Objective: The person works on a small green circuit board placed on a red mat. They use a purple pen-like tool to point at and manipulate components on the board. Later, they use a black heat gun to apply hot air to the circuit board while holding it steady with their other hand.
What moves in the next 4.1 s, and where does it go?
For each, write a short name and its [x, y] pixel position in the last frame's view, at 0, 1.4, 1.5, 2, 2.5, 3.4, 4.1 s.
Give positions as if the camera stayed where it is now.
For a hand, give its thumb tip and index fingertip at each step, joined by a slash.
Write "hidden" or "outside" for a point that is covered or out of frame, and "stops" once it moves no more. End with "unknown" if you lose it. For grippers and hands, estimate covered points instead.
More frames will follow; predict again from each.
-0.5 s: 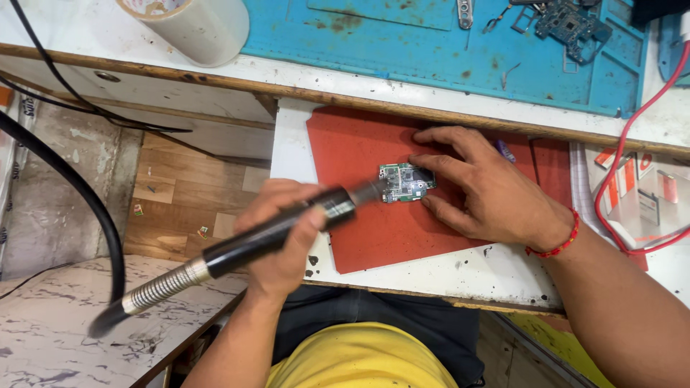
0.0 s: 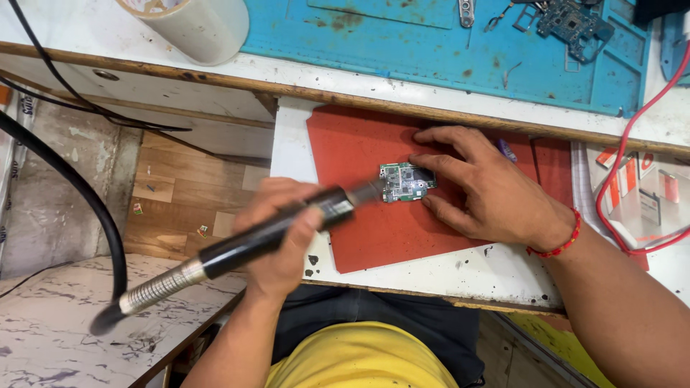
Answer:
black heat gun: [257, 240] [262, 231] [269, 250] [267, 250] [271, 249] [257, 233] [260, 233]
small green circuit board: [406, 181] [397, 185] [395, 184] [392, 187] [392, 186] [397, 181] [398, 181]
left hand: [317, 213]/[313, 195] [317, 203]/[308, 184] [335, 231]/[328, 204] [337, 234]/[331, 207] [342, 235]/[335, 205] [316, 205]/[311, 186] [322, 203]/[315, 186]
right hand: [434, 204]/[415, 157] [430, 193]/[419, 158] stops

